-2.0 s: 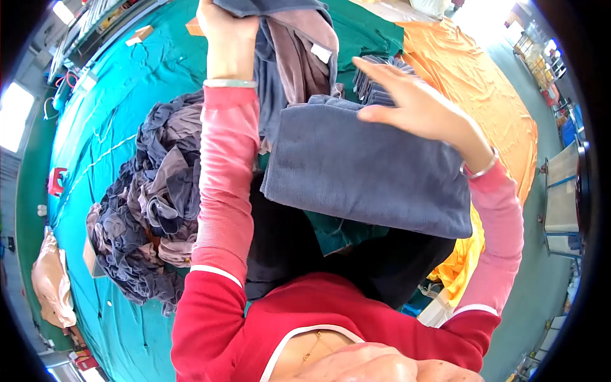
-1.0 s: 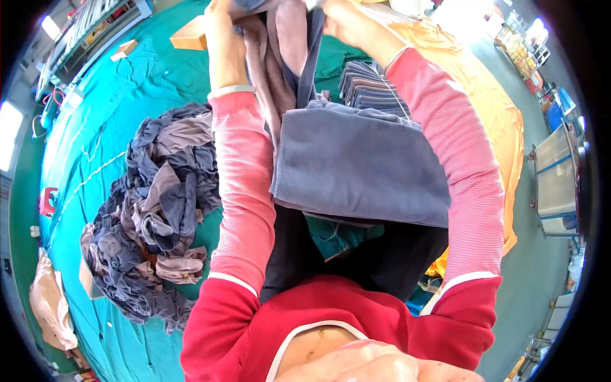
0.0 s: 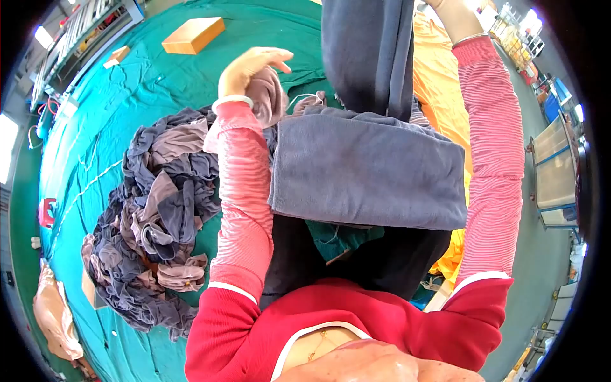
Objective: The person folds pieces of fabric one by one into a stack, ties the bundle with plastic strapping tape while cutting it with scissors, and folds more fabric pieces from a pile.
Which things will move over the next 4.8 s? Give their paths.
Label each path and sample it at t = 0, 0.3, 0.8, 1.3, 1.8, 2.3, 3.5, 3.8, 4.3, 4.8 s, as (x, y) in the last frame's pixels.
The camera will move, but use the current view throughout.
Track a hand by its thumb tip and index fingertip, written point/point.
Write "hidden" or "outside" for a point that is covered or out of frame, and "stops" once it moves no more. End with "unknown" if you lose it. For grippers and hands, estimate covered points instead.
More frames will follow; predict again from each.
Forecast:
blue-gray towel: (368, 53) (352, 44) (361, 51) (397, 68) (399, 71) (440, 71) (415, 140) (374, 173) stops
dusty pink towel: (267, 95) (307, 88) (280, 82) (275, 78) (286, 64) (265, 107) (258, 170) (208, 161) (298, 48) (328, 43)
left hand: (291, 61)/(295, 62) (332, 46)/(317, 54) outside/(282, 2) outside outside outside (318, 128)/(324, 119) (249, 114)/(214, 102) outside outside
right hand: outside outside (461, 21)/(445, 18) (514, 51)/(498, 37) (525, 70)/(524, 68) unknown

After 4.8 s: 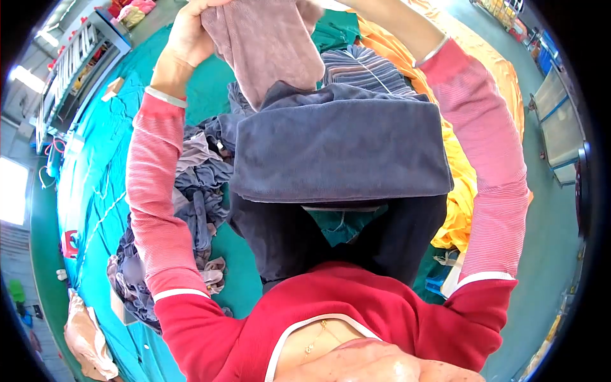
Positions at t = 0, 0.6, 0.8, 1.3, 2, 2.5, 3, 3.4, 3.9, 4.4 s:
dusty pink towel: (267, 46) (301, 42) (314, 45) (328, 46) (361, 107) (357, 90) (322, 84) stops
left hand: outside (176, 33)/(197, 9) outside outside (235, 82)/(236, 68) (244, 85)/(256, 71) (323, 221)/(321, 130) (341, 134)/(351, 90) (344, 121)/(347, 80) (375, 89)/(365, 90)
right hand: outside outside outside outside (502, 103)/(494, 88) (473, 103)/(465, 83) (414, 166)/(415, 110) (391, 135)/(382, 94) (419, 154)/(413, 125) (432, 129)/(431, 133)

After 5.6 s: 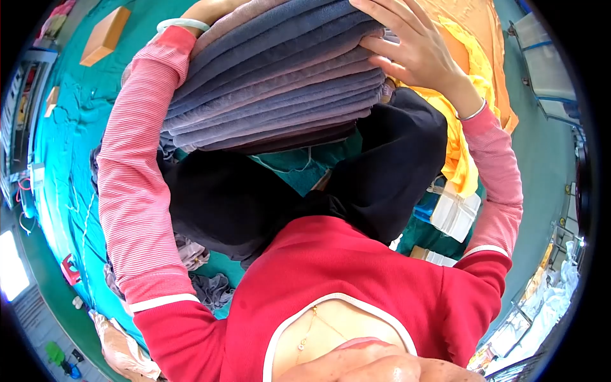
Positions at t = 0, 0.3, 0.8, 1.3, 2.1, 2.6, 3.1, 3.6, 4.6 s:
left hand: outside outside outside/(264, 2) (242, 1)/(257, 3) outside/(269, 1) outside/(266, 3) outside/(253, 10) outside/(231, 7) (172, 6)/(181, 16)
right hand: (380, 56)/(379, 44) (374, 56)/(375, 52) (369, 65)/(366, 58) (371, 82)/(361, 63) (360, 69)/(372, 71) (358, 74)/(353, 66) (354, 82)/(354, 80) (357, 86)/(357, 82) (353, 94)/(356, 90)

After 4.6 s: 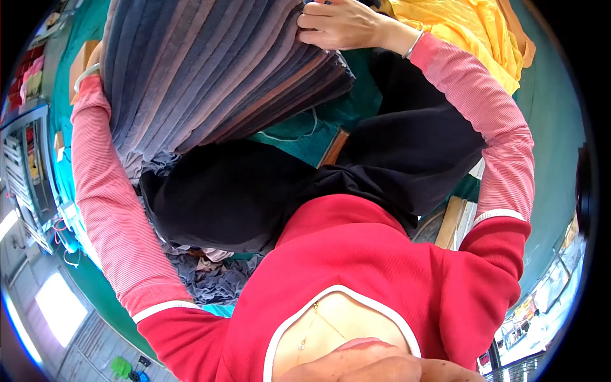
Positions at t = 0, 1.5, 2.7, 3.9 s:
left hand: (109, 32)/(126, 33) (149, 8)/(163, 12) (177, 4)/(188, 9) outside/(219, 0)
right hand: (317, 41)/(319, 34) (315, 50)/(318, 52) (327, 57)/(324, 55) (321, 63)/(319, 63)

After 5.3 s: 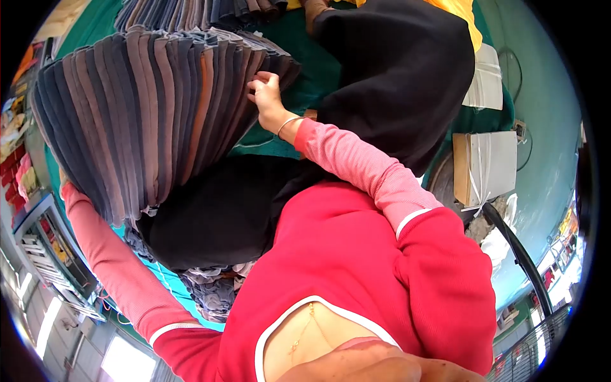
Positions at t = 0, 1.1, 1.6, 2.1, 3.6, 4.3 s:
left hand: (179, 1)/(186, 5) outside outside outside outside/(303, 1) (324, 0)/(305, 0)
right hand: (249, 83)/(259, 73) (270, 76)/(272, 67) (276, 80)/(276, 69) (277, 78)/(275, 66) (284, 76)/(286, 70) (287, 78)/(289, 70)

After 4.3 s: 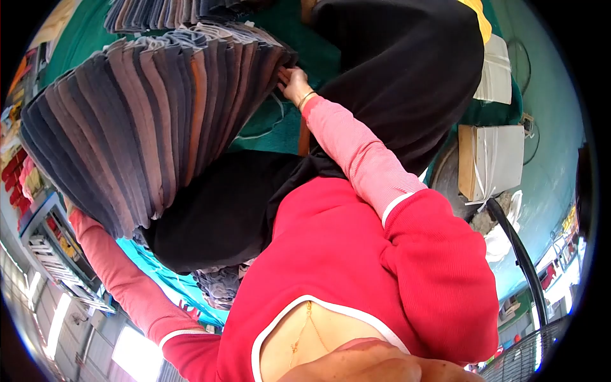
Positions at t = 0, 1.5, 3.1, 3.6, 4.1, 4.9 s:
blue-gray towel: hidden hidden hidden (37, 258) (33, 253) (22, 238)
mauve-gray towel: hidden hidden hidden (70, 278) (62, 264) (69, 279)
left hand: outside (60, 222)/(72, 193) unknown
right hand: (286, 70)/(288, 61) (108, 188)/(56, 175) unknown

